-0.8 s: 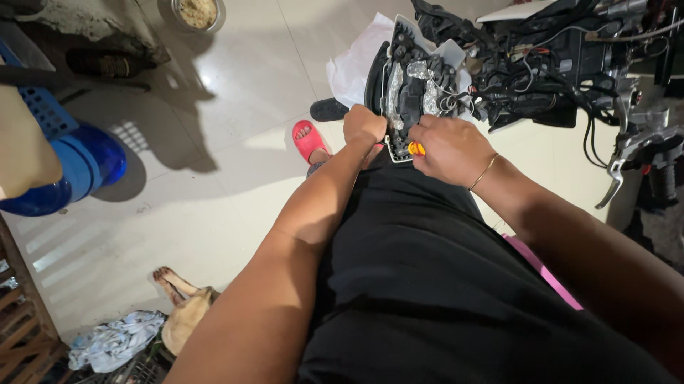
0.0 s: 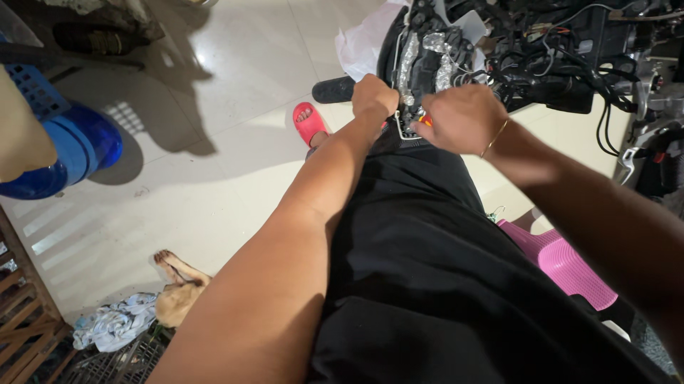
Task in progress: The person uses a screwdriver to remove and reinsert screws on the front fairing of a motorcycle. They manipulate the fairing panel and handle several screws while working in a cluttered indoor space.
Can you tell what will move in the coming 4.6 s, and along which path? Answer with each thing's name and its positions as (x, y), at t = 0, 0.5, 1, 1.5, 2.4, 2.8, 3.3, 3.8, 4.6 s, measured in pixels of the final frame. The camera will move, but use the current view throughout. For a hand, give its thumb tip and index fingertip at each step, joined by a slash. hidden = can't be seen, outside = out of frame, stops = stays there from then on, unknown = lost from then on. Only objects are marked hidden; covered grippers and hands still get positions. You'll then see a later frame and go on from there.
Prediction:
yellow and red screwdriver: (425, 121) (421, 115) (415, 111) (414, 107) (420, 93) (420, 102) (420, 100) (414, 104) (422, 101)
motorcycle front fairing panel: (430, 66) (429, 62) (427, 57) (424, 57) (425, 52) (425, 55) (427, 53) stops
left hand: (393, 95)/(380, 91) (390, 92)/(379, 88) (386, 89)/(379, 86) (384, 90)/(375, 87) (387, 88)/(377, 85) (386, 96)/(378, 98) (410, 104)/(412, 107) (418, 114)/(416, 112) (412, 114)/(408, 117)
right hand: (420, 130)/(436, 114) (423, 127)/(432, 100) (418, 121)/(422, 91) (414, 116)/(424, 90) (411, 105)/(435, 84) (425, 116)/(426, 91) (422, 113)/(424, 94) (409, 113)/(435, 101) (414, 110)/(441, 97)

